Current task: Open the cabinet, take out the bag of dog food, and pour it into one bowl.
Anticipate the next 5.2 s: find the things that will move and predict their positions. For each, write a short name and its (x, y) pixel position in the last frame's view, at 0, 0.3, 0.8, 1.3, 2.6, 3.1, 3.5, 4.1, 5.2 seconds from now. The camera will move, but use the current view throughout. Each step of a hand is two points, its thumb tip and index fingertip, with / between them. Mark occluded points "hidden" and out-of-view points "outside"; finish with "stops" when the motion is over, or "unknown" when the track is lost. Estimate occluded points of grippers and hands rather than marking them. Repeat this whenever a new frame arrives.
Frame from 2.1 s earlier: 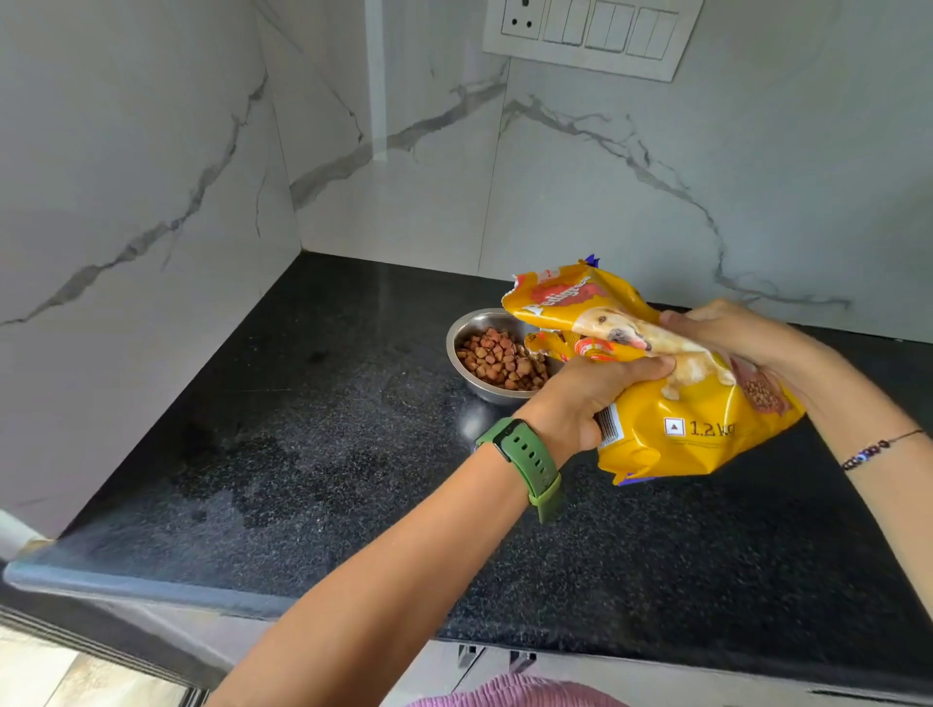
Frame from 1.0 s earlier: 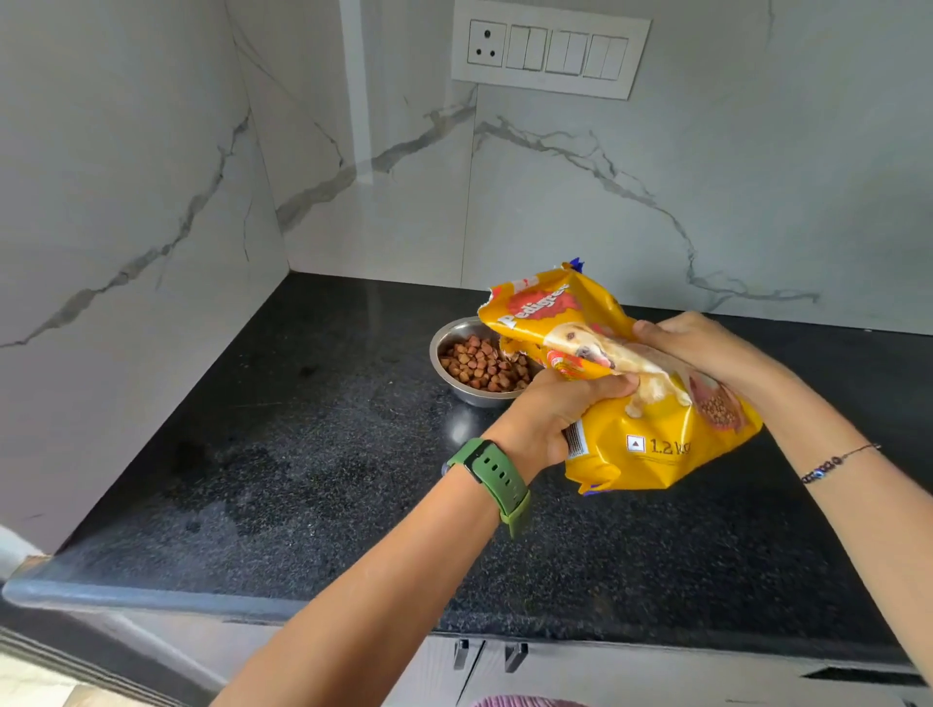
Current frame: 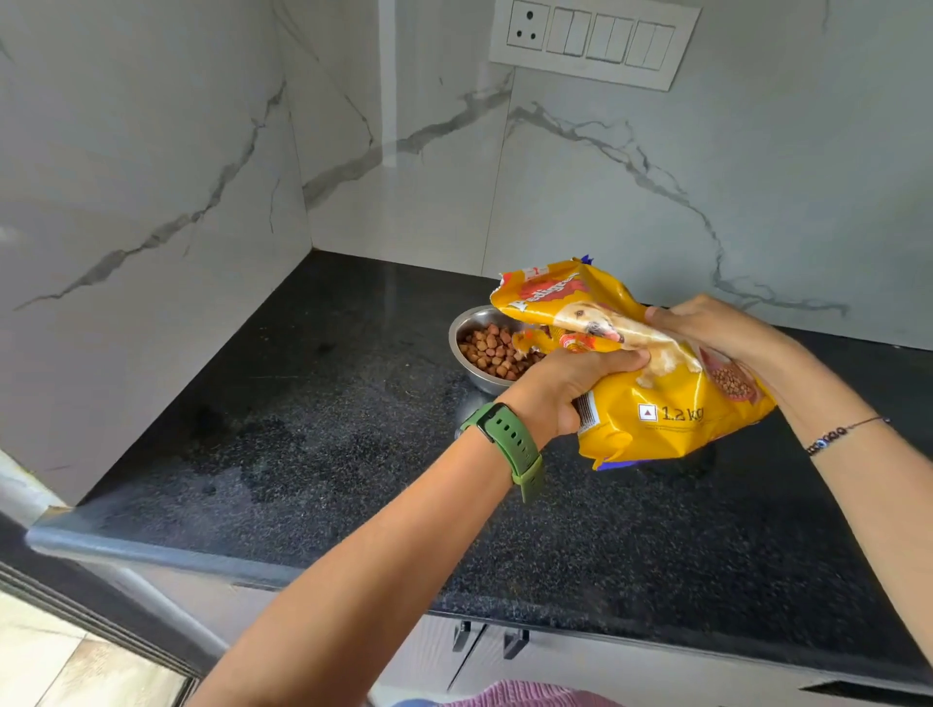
yellow dog food bag: (636, 367) (634, 366) (625, 402) (602, 393) (578, 441) (579, 447) (564, 439) (566, 450) outside
left hand: (649, 364)/(630, 353) (644, 361)/(626, 350) (639, 399)/(591, 344) (592, 364)/(574, 304) (567, 456)/(519, 345) (612, 393)/(574, 398) (539, 360)/(539, 382) (588, 469)/(556, 369) (638, 19)/outside
right hand: (638, 306)/(648, 347) (634, 304)/(650, 348) (646, 354)/(641, 375) (625, 368)/(605, 367) (660, 368)/(659, 356) (629, 363)/(649, 338) (621, 379)/(600, 361) (621, 456)/(585, 390) outside

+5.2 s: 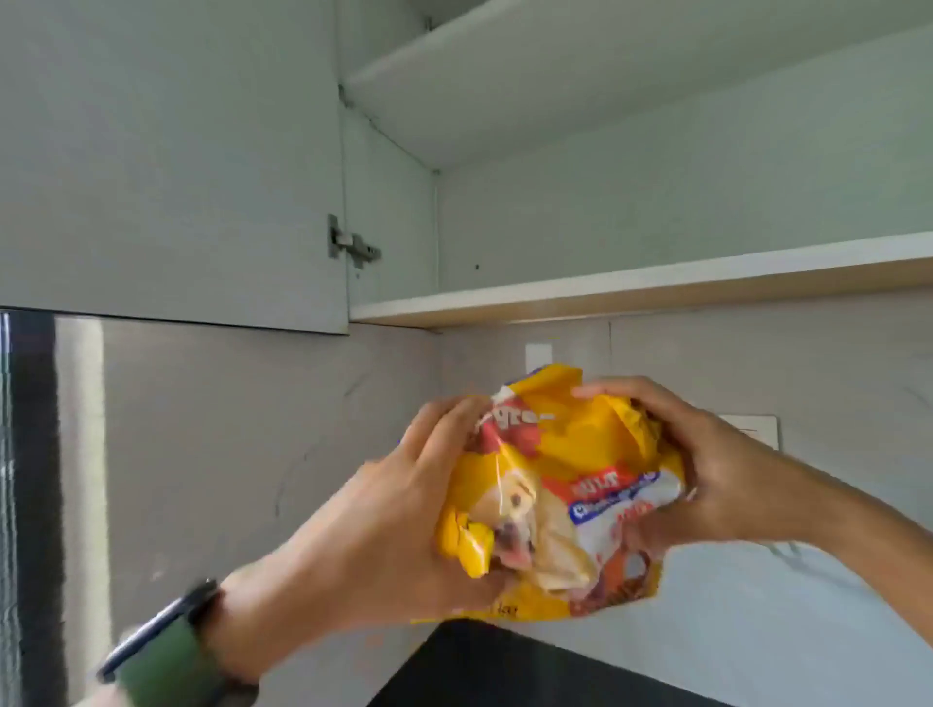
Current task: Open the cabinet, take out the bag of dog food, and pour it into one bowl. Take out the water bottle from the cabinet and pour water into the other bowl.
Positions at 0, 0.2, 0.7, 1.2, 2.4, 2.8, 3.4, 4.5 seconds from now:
yellow dog food bag: (551, 499) (453, 318) (422, 217) (425, 267) (432, 245) (472, 236) hidden hidden
left hand: (528, 616)/(520, 413) (417, 382)/(420, 239) (422, 239)/(422, 186) (430, 272)/(412, 254) (476, 206)/(435, 157) (631, 161)/(578, 128) outside outside
right hand: (619, 553)/(575, 395) (520, 351)/(490, 244) (474, 227)/(452, 173) (466, 263)/(456, 235) (518, 250)/(490, 193) (756, 155)/(722, 85) outside outside

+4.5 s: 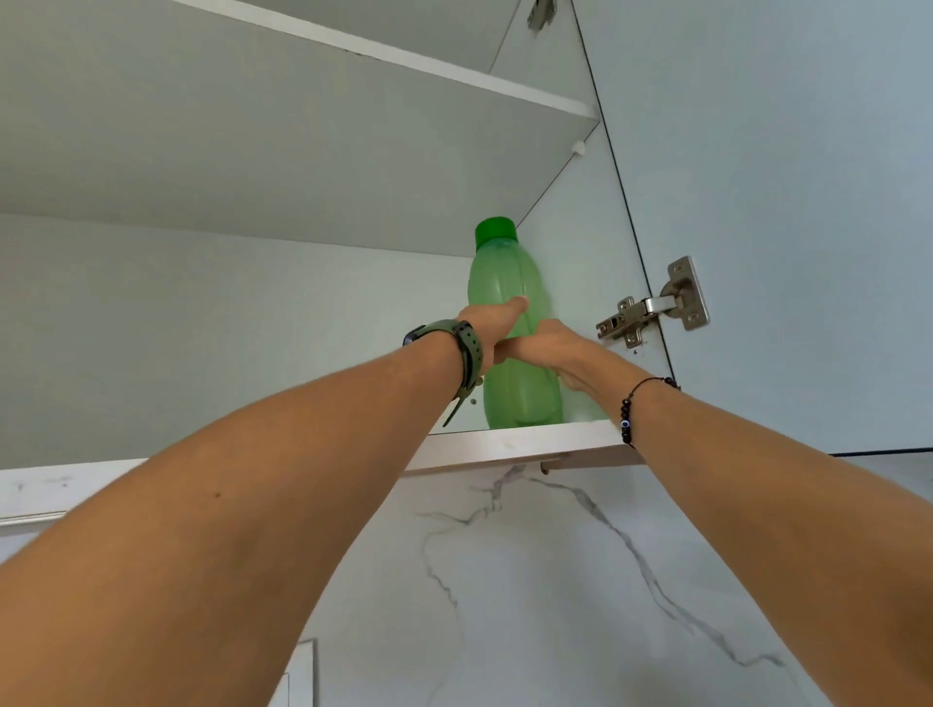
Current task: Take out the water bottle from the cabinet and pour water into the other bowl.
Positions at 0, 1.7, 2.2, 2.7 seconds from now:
green plastic water bottle: (513, 332) outside hidden hidden
green bottle cap: (496, 232) outside hidden hidden

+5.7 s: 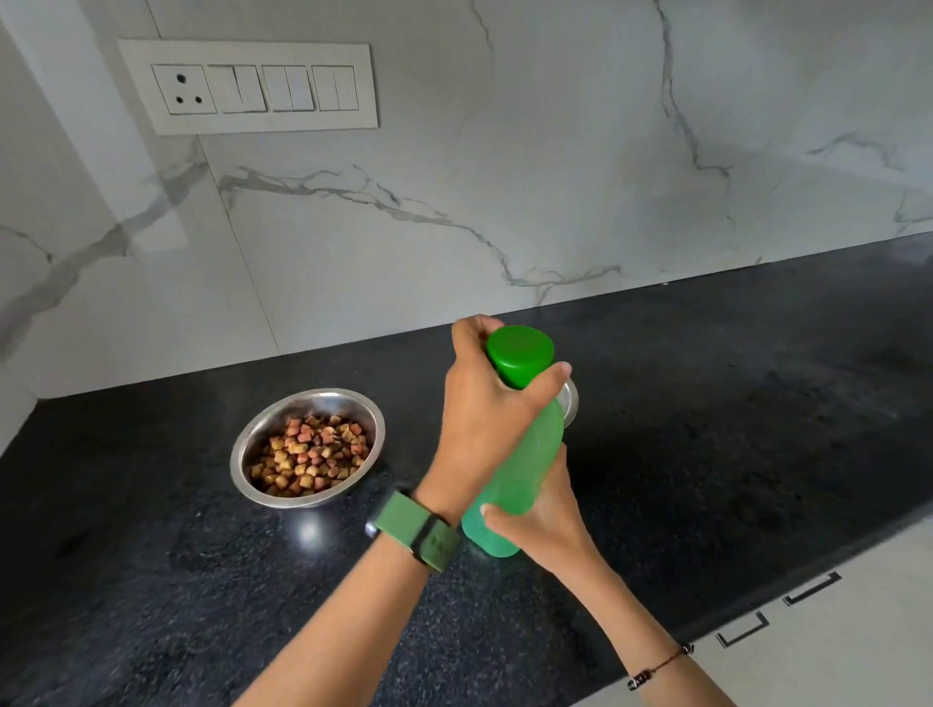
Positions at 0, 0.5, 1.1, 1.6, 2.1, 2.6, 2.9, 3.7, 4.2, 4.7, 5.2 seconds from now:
green plastic water bottle: (522, 455) (511, 447) (516, 449) (514, 455) (510, 451) (517, 453) (509, 449) (507, 448) (537, 459) (566, 460) (599, 446)
green bottle cap: (520, 356) (523, 351) (518, 357) (517, 357) (516, 356) (518, 351) (495, 275) (421, 520) (424, 530) stops
steel bowl: (531, 399) (531, 399) (531, 399) (531, 399) (531, 399) (531, 399) (531, 399) (531, 399) (531, 399) (458, 413) (447, 421)
left hand: (568, 364)/(509, 327) (516, 378)/(484, 305) (506, 383)/(501, 352) (565, 387)/(518, 328) (521, 381)/(512, 323) (558, 369)/(500, 317) (544, 282)/(470, 240) (444, 527)/(399, 498) (449, 430)/(446, 440) (455, 421)/(459, 419) (435, 431)/(435, 431)
right hand: (476, 506)/(515, 429) (481, 508)/(521, 428) (472, 507)/(511, 432) (476, 509)/(518, 434) (475, 510)/(515, 432) (474, 509)/(514, 429) (477, 511)/(512, 434) (472, 504)/(512, 412) (505, 521)/(528, 430) (534, 503)/(573, 413) (570, 477)/(596, 401)

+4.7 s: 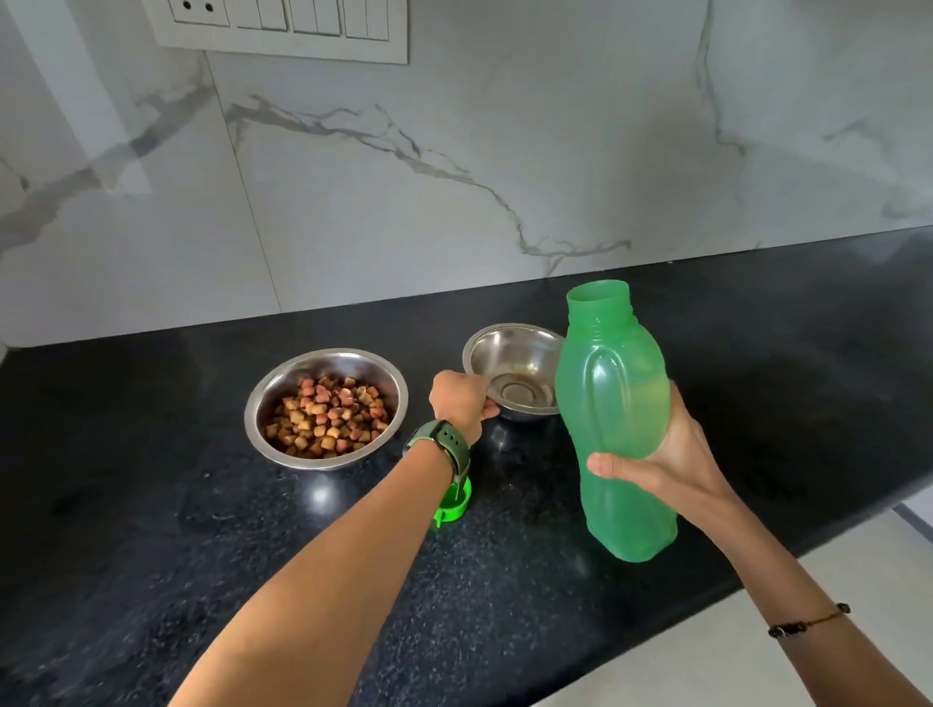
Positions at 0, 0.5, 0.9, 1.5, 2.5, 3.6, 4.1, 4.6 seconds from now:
green plastic water bottle: (617, 426) (637, 415) (654, 408) (666, 391) (671, 386) stops
left hand: (479, 387)/(483, 385) (459, 397)/(458, 396) (460, 396)/(459, 399) stops
right hand: (589, 467)/(619, 380) (611, 444)/(630, 371) (622, 433)/(640, 360) (638, 419)/(646, 340) (646, 415)/(652, 338) (644, 417)/(648, 340) (650, 422)/(654, 343) (651, 421)/(650, 343)

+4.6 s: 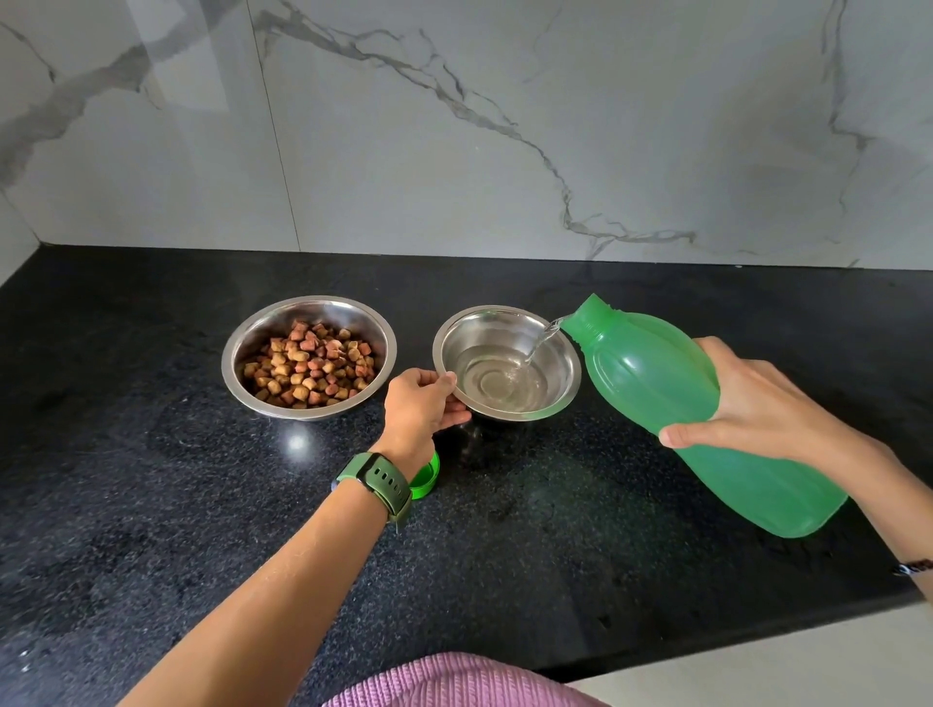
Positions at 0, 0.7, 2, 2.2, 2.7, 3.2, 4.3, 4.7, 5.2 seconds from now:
green plastic water bottle: (694, 414) (689, 407) (702, 402) (705, 402) (713, 401) (713, 404) (712, 407) (669, 394) (588, 408)
left hand: (450, 370)/(450, 379) (450, 369)/(450, 378) (450, 370)/(450, 381) (451, 369)/(450, 381) (451, 370)/(450, 380) (451, 370)/(450, 381) (449, 376)/(445, 381) (444, 389)/(445, 387) (436, 443)/(437, 400)
right hand: (653, 443)/(677, 353) (649, 437)/(667, 348) (662, 433)/(675, 339) (665, 432)/(678, 340) (672, 433)/(682, 340) (671, 435)/(681, 339) (673, 435)/(684, 341) (629, 424)/(661, 340) (536, 461)/(600, 374)

